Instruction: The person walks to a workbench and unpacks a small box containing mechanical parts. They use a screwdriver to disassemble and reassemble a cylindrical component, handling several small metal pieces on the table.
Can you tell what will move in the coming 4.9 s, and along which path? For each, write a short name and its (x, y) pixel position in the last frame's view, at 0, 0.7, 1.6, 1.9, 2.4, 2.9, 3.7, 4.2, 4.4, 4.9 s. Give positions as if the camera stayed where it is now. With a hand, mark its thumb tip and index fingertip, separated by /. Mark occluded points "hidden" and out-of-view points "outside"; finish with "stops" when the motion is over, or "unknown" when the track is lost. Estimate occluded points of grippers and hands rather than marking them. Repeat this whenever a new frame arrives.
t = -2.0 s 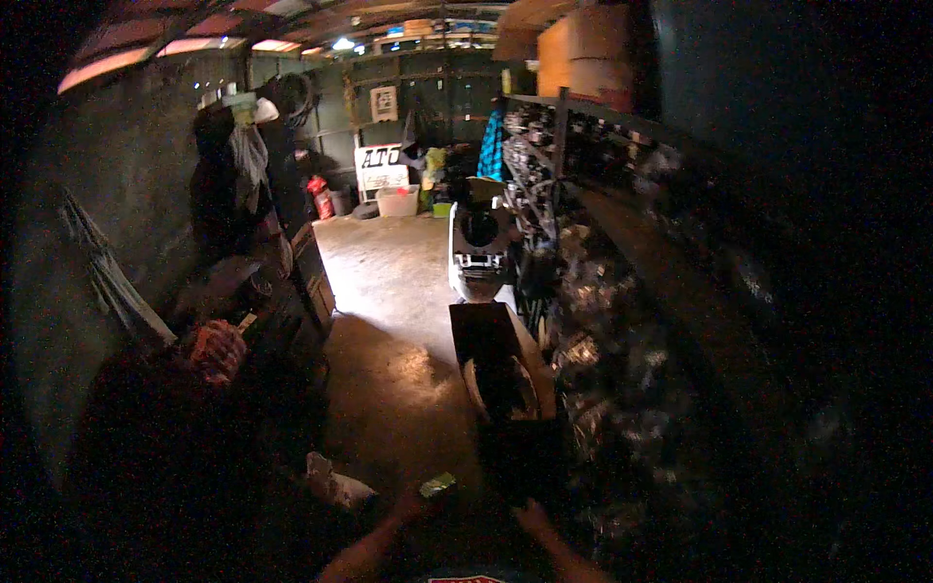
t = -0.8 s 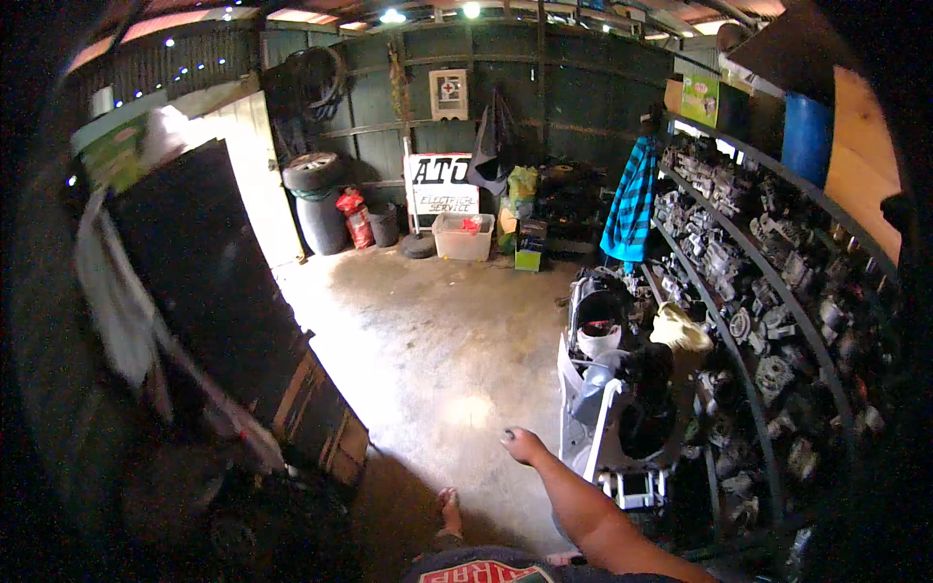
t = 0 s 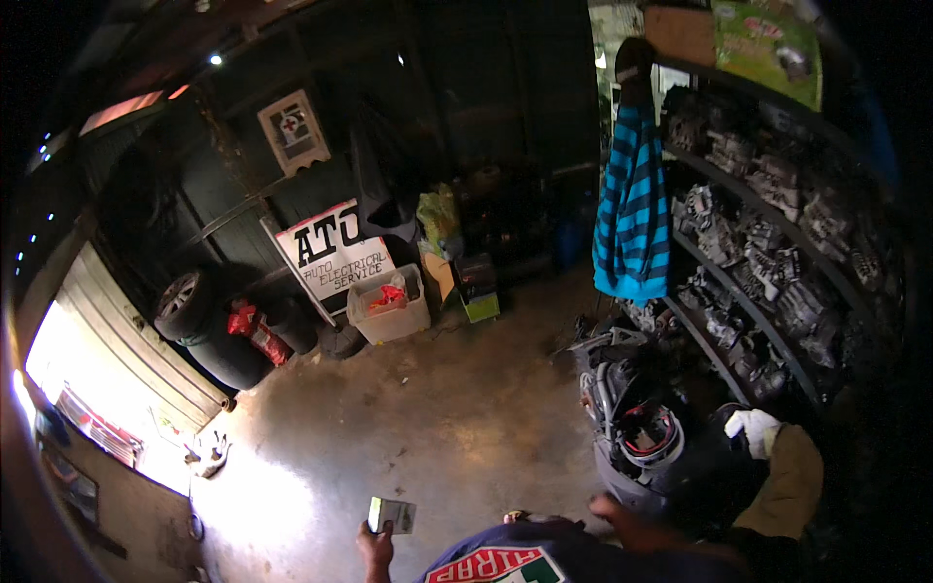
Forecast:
small green and white cardboard box: (391, 516) (459, 281) (583, 184) (617, 168) (622, 154) (622, 140) (599, 138) (565, 124) (559, 122) (538, 117)
left hand: (388, 524)/(374, 522) (451, 282)/(446, 277) (580, 183)/(573, 186) (616, 166)/(612, 166) (621, 152)/(615, 154) (620, 129)/(615, 133) (588, 137)/(591, 142) (564, 119)/(560, 123) (556, 116)/(553, 121) (534, 114)/(536, 118)
right hand: (583, 503)/(585, 503) (530, 328)/(537, 327) (611, 218)/(615, 224) (648, 239)/(652, 248) (672, 209)/(675, 214) (631, 148)/(629, 153) (607, 134)/(604, 140) (567, 125)/(566, 130) (563, 121)/(560, 128) (539, 115)/(538, 119)

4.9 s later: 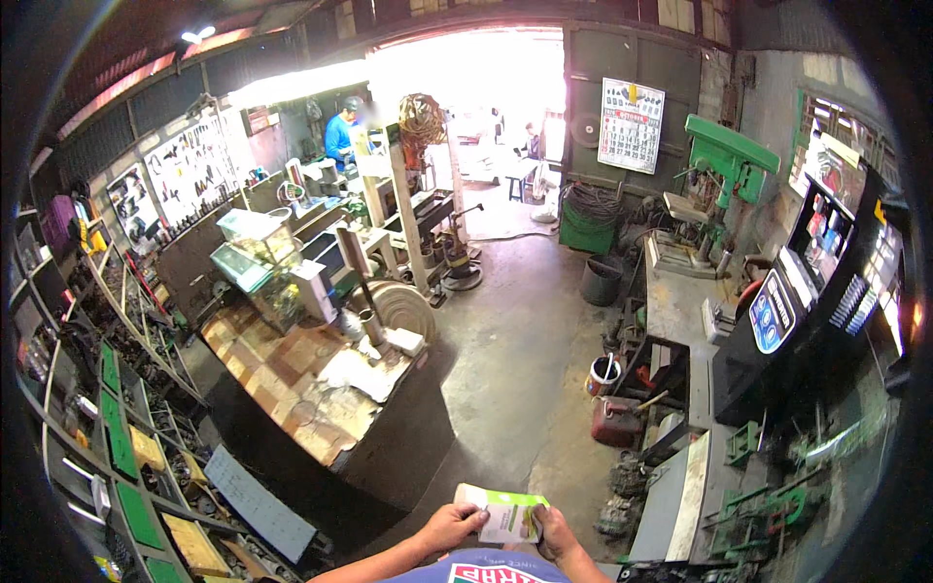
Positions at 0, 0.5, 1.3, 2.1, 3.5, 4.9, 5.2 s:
small green and white cardboard box: (507, 517) (528, 377) (548, 229) (539, 173) (466, 141) (366, 158) (345, 162)
clear plastic bag: hidden hidden hidden hidden hidden (375, 153) (348, 157)
silver rectifier plate with copper stud: hidden hidden hidden hidden hidden (375, 153) (348, 157)
left hand: (487, 514)/(486, 522) (508, 377)/(512, 377) (531, 225)/(533, 228) (528, 168)/(531, 172) (463, 141)/(460, 144) (378, 150)/(374, 156) (349, 153)/(347, 161)
right hand: (536, 503)/(520, 507) (544, 358)/(535, 366) (558, 212)/(553, 222) (546, 165)/(542, 170) (466, 134)/(466, 141) (364, 155)/(365, 158) (340, 160)/(342, 163)

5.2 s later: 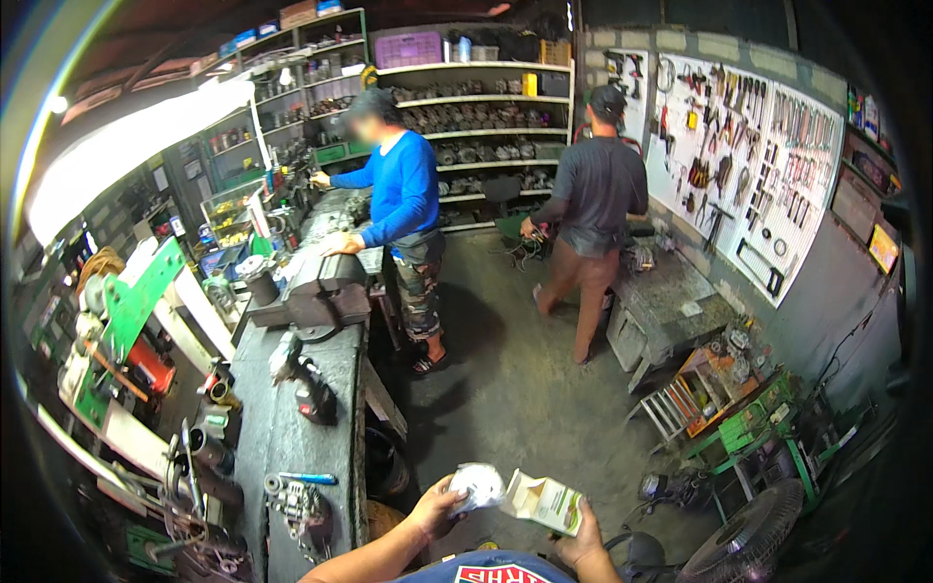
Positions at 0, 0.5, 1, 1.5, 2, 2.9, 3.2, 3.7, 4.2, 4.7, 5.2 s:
small green and white cardboard box: (547, 503) (584, 358) (560, 278) (530, 232) (455, 206) (328, 205) stops
clear plastic bag: (477, 487) (502, 371) (516, 282) (490, 247) (443, 238) (383, 201) (371, 206) (366, 209) (367, 202) (364, 199) (361, 210)
silver rectifier plate with copper stud: (475, 485) (505, 363) (516, 274) (489, 241) (443, 231) (382, 196) (370, 201) (362, 203) (366, 196) (366, 193) (360, 204)
left hand: (465, 491)/(470, 477) (498, 360)/(499, 362) (512, 272)/(512, 277) (490, 237)/(487, 246) (444, 230)/(438, 235) (386, 193)/(379, 201) (374, 198)/(368, 205) (365, 211)/(367, 217) (366, 206)/(366, 207) (366, 208)/(365, 208) (361, 214)/(360, 217)
right hand: (586, 496)/(562, 498) (611, 347)/(591, 351) (581, 271)/(567, 276) (542, 224)/(534, 232) (464, 195)/(460, 204) (344, 188)/(341, 199) (369, 196)/(366, 203) (364, 193)/(362, 198) (365, 183)/(363, 183) (367, 178)/(365, 177) (356, 194)/(357, 197)

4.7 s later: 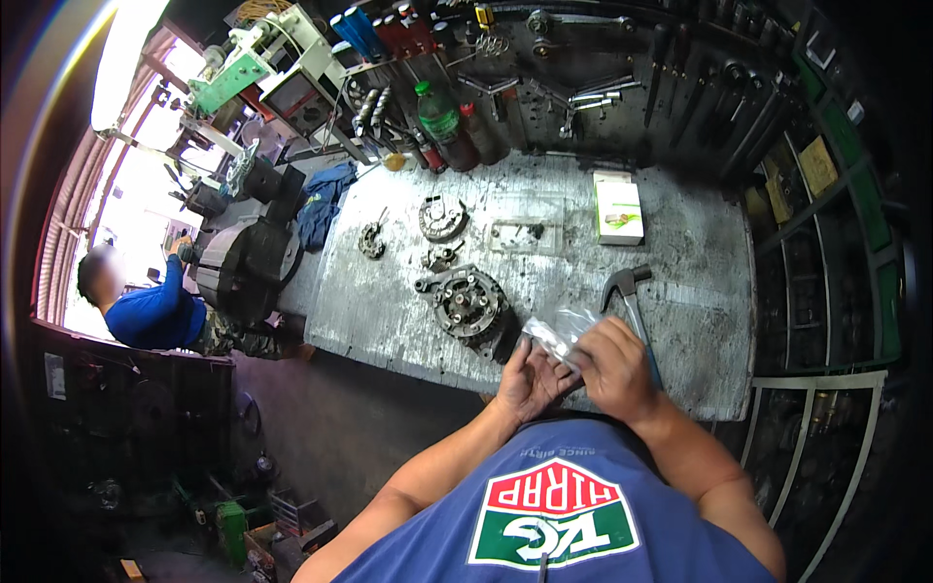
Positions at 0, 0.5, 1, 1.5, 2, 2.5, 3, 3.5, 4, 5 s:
clear plastic bag: (561, 334) (586, 318) (599, 331) (594, 330) (619, 336) (629, 303) stops
silver rectifier plate with copper stud: (551, 341) (590, 317) (605, 321) (609, 313) (599, 359) (558, 379) (604, 324) (523, 316) (497, 307) (483, 306)
dark cylindrical alternator body: (469, 306) (469, 306) (469, 306) (469, 306) (469, 306) (469, 306) (475, 303) (490, 310) (483, 310) (481, 308)
left hand: (523, 335)/(565, 333) (543, 319)/(547, 313) (573, 332)/(570, 334) (546, 301)/(572, 309) (576, 343)/(593, 332) (556, 380)/(555, 357) (422, 281)/(419, 262) (457, 368)/(441, 343) (453, 359)/(442, 322) (462, 340)/(458, 305)
right hand: (570, 356)/(575, 346) (615, 304)/(612, 304) (633, 310)/(638, 308) (642, 315)/(644, 313) (644, 327)/(650, 323) (596, 364)/(608, 318) (611, 326)/(607, 308) (525, 320)/(544, 302) (507, 300)/(518, 288) (489, 310)/(515, 289)

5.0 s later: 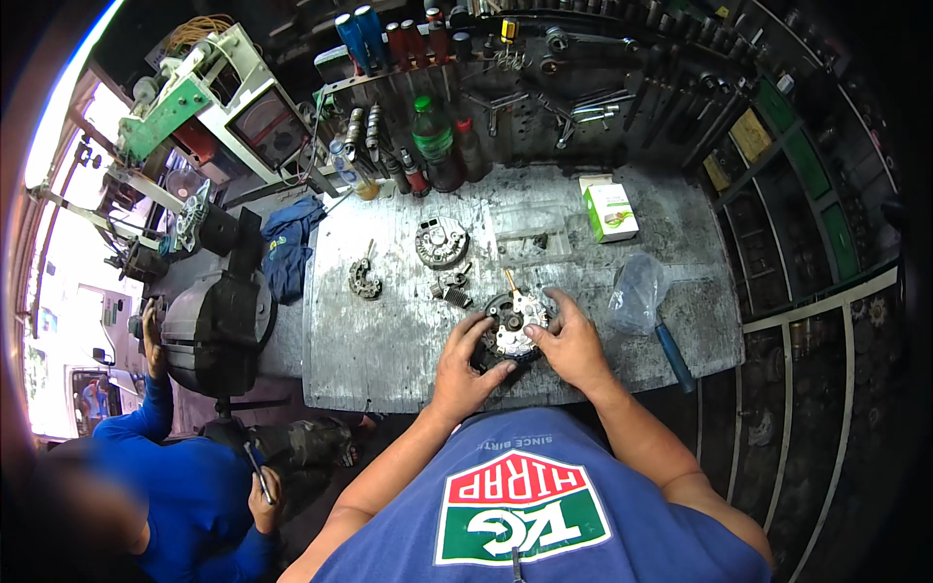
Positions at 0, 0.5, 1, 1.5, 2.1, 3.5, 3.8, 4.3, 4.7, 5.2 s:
silver rectifier plate with copper stud: (520, 324) (519, 324) (517, 327) (516, 325) (513, 323) (517, 332) (508, 332) (511, 330) (499, 330) (513, 319)
dark cylindrical alternator body: (512, 326) (511, 327) (510, 330) (509, 328) (506, 329) (504, 329) (498, 329) (500, 329) (489, 327) (506, 320)
left hand: (507, 362)/(495, 329) (507, 355)/(496, 327) (498, 338)/(490, 329) (502, 337)/(485, 331) (514, 353)/(506, 317) (517, 349)/(505, 317) (518, 349)/(500, 319) (516, 347)/(504, 318) (474, 365)/(446, 334) (514, 357)/(500, 350)
right hand: (529, 326)/(546, 300) (532, 321)/(543, 311) (531, 308)/(543, 311) (530, 307)/(540, 313) (533, 334)/(530, 317) (531, 340)/(537, 320) (520, 344)/(521, 328) (520, 340)/(520, 329) (529, 326)/(525, 314) (543, 310)/(538, 300)

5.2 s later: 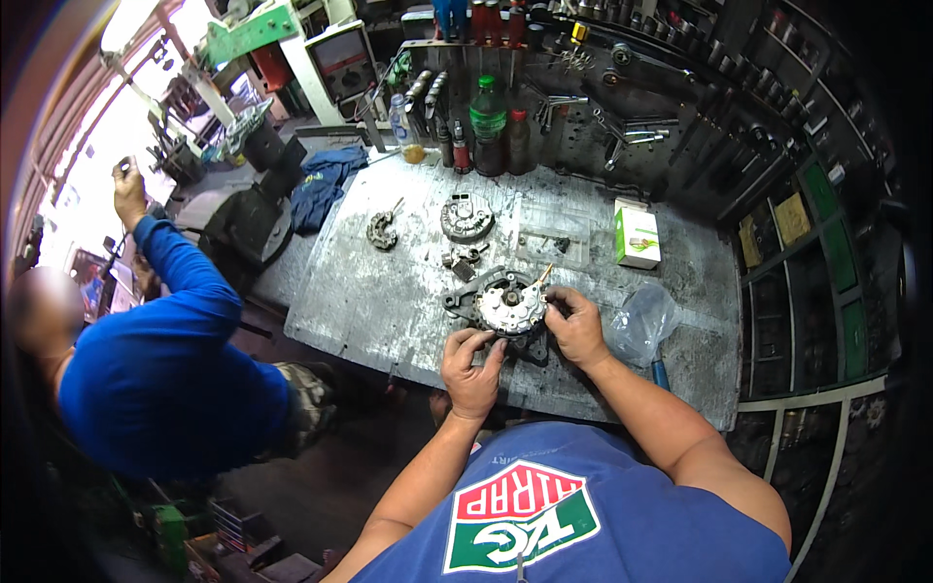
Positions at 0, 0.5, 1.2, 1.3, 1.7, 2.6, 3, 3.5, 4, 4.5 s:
silver rectifier plate with copper stud: (513, 306) (513, 306) (495, 309) (496, 309) (496, 304) (494, 308) (512, 316) (516, 317) (520, 295) (537, 262)
dark cylindrical alternator body: (506, 308) (509, 310) (501, 308) (500, 308) (502, 304) (496, 309) (507, 313) (510, 313) (516, 301) (528, 281)
left hand: (502, 344)/(491, 332) (497, 336)/(476, 310) (498, 340)/(487, 296) (500, 338)/(489, 293) (501, 332)/(487, 294) (459, 316)/(451, 291) (479, 322)/(480, 318) (487, 319)/(484, 319) (499, 335)/(495, 291) (512, 296)/(507, 259)
right hand: (546, 308)/(543, 297) (545, 298)/(543, 285) (517, 322)/(522, 309) (517, 321)/(520, 310) (517, 322)/(523, 312) (511, 323)/(533, 277) (519, 329)/(539, 286) (526, 320)/(541, 285) (540, 287)/(545, 262) (556, 250)/(550, 241)

